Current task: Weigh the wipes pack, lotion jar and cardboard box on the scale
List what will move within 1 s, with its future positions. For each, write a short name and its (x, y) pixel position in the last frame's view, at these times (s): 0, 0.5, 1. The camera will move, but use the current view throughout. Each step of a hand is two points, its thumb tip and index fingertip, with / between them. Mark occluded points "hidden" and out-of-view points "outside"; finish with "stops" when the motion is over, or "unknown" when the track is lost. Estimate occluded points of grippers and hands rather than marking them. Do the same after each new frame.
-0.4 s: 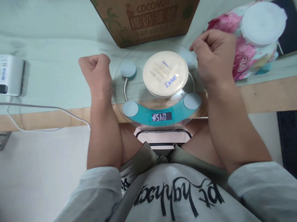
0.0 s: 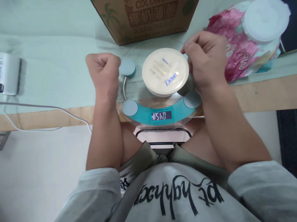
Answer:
left hand: (120, 58)/(105, 74) (132, 61)/(112, 76) (140, 65)/(122, 76)
right hand: (181, 47)/(182, 55) (177, 49)/(180, 57) (178, 53)/(180, 59)

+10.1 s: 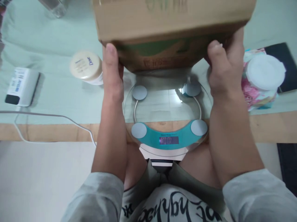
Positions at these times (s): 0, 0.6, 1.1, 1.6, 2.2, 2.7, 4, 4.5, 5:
cream Dove lotion jar: (88, 68) (88, 68) (88, 68) (88, 68) (88, 68) (88, 68) (88, 68) (88, 68) (126, 70)
brown cardboard box: (169, 28) (164, 68) stops
pink wipes pack with white lid: (261, 79) (234, 81) (198, 84) (249, 79) stops

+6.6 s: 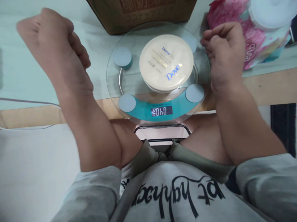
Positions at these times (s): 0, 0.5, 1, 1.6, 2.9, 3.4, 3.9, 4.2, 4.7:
cream Dove lotion jar: (167, 64) (167, 64) (167, 64) (169, 63) (86, 53) stops
pink wipes pack with white lid: (251, 30) (251, 30) (251, 30) (251, 30) (251, 30) (214, 42) (175, 54) (169, 64) (169, 64)
right hand: (205, 44)/(210, 36) (204, 44)/(208, 35) (203, 43)/(207, 36) (203, 43)/(205, 37) (260, 31)/outside unknown

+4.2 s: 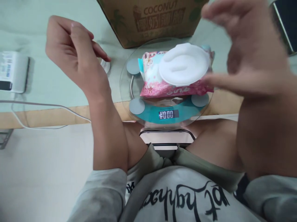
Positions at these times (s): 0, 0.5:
left hand: (66, 22)/(90, 47) (100, 18)/(105, 63)
right hand: (196, 72)/(198, 13) (281, 11)/(259, 36)

